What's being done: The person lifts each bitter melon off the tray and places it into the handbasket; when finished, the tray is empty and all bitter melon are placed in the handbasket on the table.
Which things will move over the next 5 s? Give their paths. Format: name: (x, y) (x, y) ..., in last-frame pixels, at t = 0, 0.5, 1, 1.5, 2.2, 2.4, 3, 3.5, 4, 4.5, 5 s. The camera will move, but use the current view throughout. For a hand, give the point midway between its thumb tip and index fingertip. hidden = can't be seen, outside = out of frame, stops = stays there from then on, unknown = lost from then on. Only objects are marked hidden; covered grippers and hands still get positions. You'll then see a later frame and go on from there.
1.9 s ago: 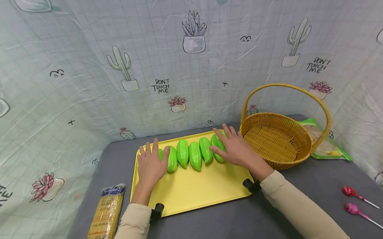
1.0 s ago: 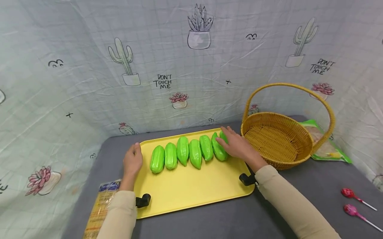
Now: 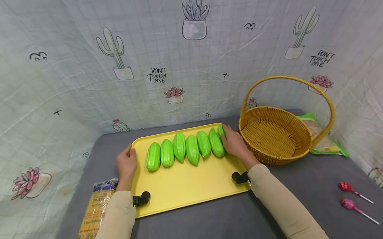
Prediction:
green bitter melon: (222, 133) (222, 131) (221, 131) (221, 129) (222, 129) (223, 128) (235, 126) (259, 123) (273, 124) (274, 124) (275, 126)
right hand: (221, 129) (221, 129) (220, 129) (221, 127) (222, 123) (223, 122) (235, 119) (261, 115) (275, 115) (275, 115) (276, 118)

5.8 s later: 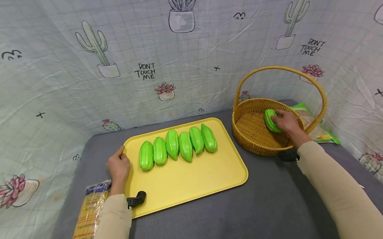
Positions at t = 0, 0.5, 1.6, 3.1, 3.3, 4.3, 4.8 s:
right hand: (274, 112) (277, 110) (268, 105) (207, 126) (205, 128) (204, 130) (204, 131)

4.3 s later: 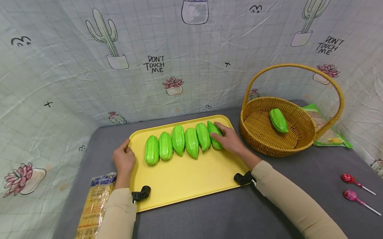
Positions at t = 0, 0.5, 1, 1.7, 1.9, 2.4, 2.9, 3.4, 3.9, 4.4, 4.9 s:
green bitter melon: (215, 135) (215, 136) (215, 135) (216, 133) (215, 132) (215, 131) (220, 130) (225, 128) (230, 126) (237, 124) (246, 121)
right hand: (212, 127) (211, 128) (212, 128) (213, 125) (212, 125) (212, 124) (218, 123) (223, 121) (228, 119) (236, 116) (245, 113)

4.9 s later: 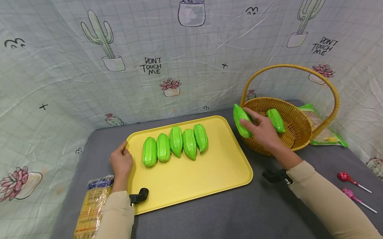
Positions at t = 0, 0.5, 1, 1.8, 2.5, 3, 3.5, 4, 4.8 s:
green bitter melon: (243, 121) (251, 120) (254, 120) (256, 120) (260, 120) (264, 119) (267, 120) stops
right hand: (242, 114) (251, 112) (254, 112) (256, 111) (259, 111) (263, 110) (266, 111) (266, 112) (266, 114)

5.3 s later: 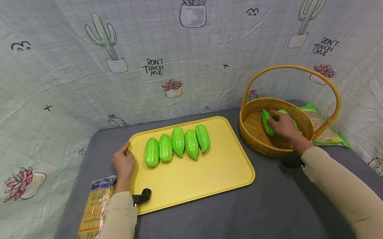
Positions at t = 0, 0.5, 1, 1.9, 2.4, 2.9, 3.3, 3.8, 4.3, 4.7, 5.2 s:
green bitter melon: (269, 123) (265, 116) stops
right hand: (269, 114) (268, 110) (254, 108) (214, 124) (201, 130) (199, 132) (199, 133) unknown

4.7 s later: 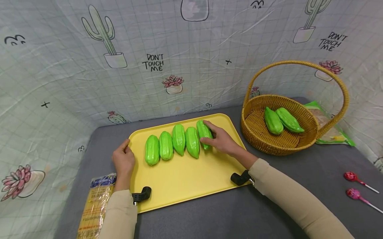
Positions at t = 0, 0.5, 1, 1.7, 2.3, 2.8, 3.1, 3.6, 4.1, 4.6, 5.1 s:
green bitter melon: (204, 134) (204, 133) (208, 131) (220, 127) (237, 120) (250, 117) (253, 115) (255, 117) (256, 119) (258, 119) (261, 120)
right hand: (201, 129) (201, 128) (206, 127) (219, 121) (236, 115) (251, 111) (254, 109) (253, 111) (254, 112) (256, 113) (259, 114)

